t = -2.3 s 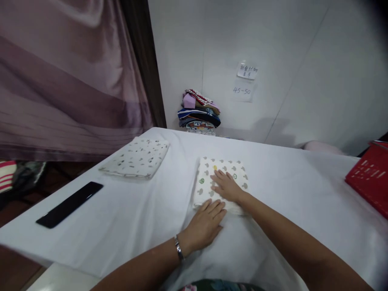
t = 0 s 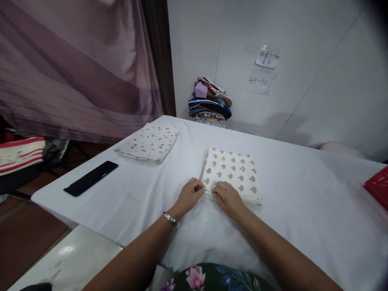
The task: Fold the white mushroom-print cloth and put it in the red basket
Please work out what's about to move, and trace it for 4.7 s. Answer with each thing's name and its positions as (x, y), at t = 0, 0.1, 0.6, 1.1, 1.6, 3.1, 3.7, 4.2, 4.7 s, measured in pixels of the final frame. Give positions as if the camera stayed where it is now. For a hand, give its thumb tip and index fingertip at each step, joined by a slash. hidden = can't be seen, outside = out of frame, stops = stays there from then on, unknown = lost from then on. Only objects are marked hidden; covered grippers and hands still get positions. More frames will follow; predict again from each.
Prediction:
left hand: (203, 189)/(204, 190) (203, 189)/(204, 190) (203, 193)/(205, 191) (200, 193)/(203, 193) (204, 193)/(208, 191) (221, 184)/(221, 172) (224, 161)/(220, 152) stops
right hand: (215, 192)/(212, 195) (215, 192)/(212, 195) (214, 193)/(211, 195) (214, 194)/(211, 196) (214, 195)/(212, 195) (233, 165)/(237, 157) (232, 167)/(237, 160) (232, 161)/(237, 154) (242, 171)/(246, 163)

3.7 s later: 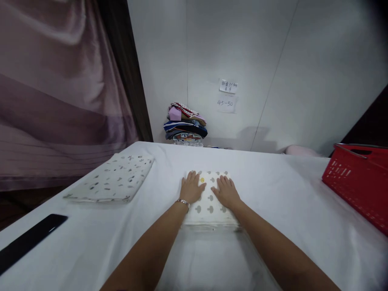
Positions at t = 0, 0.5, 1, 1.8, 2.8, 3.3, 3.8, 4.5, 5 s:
left hand: (205, 183)/(200, 174) (204, 184)/(200, 175) (202, 183)/(197, 173) (186, 188)/(179, 185) (225, 219)/(226, 209) (226, 224)/(228, 212) (228, 224)/(228, 216) (222, 217)/(224, 215) (225, 223)/(227, 221)
right hand: (214, 188)/(218, 179) (213, 181)/(217, 172) (224, 190)/(227, 180) (228, 224)/(231, 203) (234, 222)/(231, 214) (234, 223)/(229, 220) (233, 222)/(228, 218) (234, 223)/(228, 214) (236, 216)/(232, 211)

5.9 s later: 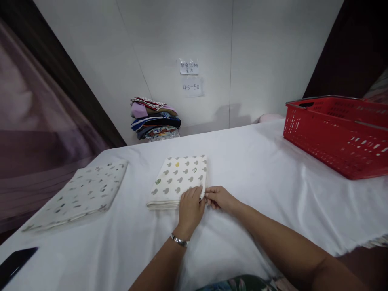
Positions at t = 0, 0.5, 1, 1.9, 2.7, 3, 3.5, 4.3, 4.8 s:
left hand: (201, 197)/(203, 189) (202, 203)/(207, 193) (204, 219)/(208, 204) (154, 202)/(159, 200) (151, 209)/(158, 201) (152, 210)/(158, 201) (155, 207)/(160, 201) (156, 209)/(159, 205) (157, 205)/(159, 206)
right hand: (206, 196)/(206, 201) (203, 187)/(198, 183) (181, 195)/(183, 184) (179, 216)/(175, 197) (181, 202)/(182, 208) stops

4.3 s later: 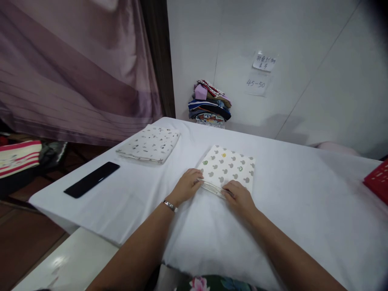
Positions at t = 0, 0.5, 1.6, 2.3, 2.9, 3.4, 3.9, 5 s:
left hand: (202, 181)/(205, 180) (204, 178)/(205, 181) (204, 177)/(204, 180) (204, 177)/(204, 180) (203, 178)/(205, 179) (204, 182)/(208, 182) (203, 181)/(205, 185) (217, 177)/(217, 167)

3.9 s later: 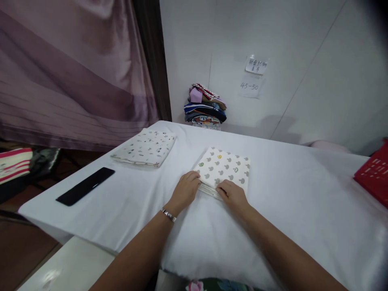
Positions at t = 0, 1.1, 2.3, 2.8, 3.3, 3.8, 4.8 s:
white mushroom-print cloth: (223, 171) (223, 171) (238, 178) (237, 178) (237, 177) (236, 177) (233, 178)
left hand: (199, 183)/(202, 187) (213, 179)/(213, 168) (224, 195)/(214, 176) (209, 169)/(205, 163) (206, 159)/(210, 154) (205, 156)/(208, 154) (228, 162)/(223, 154)
right hand: (219, 188)/(217, 192) (223, 196)/(217, 194) (253, 171)/(248, 163) (214, 176)/(214, 165) (214, 190)/(212, 176) (214, 189)/(211, 176) (233, 175)/(234, 166)

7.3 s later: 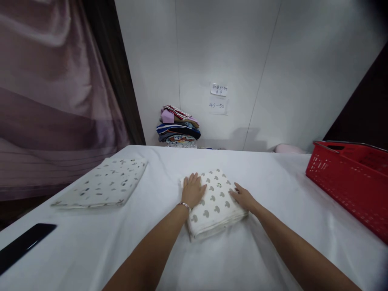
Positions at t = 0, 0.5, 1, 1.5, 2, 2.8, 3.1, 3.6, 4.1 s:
white mushroom-print cloth: (214, 200) (213, 201) (228, 195) (231, 193) stops
left hand: (205, 185)/(201, 178) (190, 184)/(183, 177) (201, 189)/(197, 185) (212, 192)/(209, 181) (210, 186)/(208, 180) (212, 183)/(208, 177) stops
right hand: (231, 191)/(235, 183) (233, 194)/(236, 185) (240, 182)/(241, 173) (222, 217)/(219, 199) (258, 182)/(254, 182) (258, 188)/(257, 191) (256, 188)/(255, 191) (259, 188)/(258, 192) (257, 190)/(257, 195)

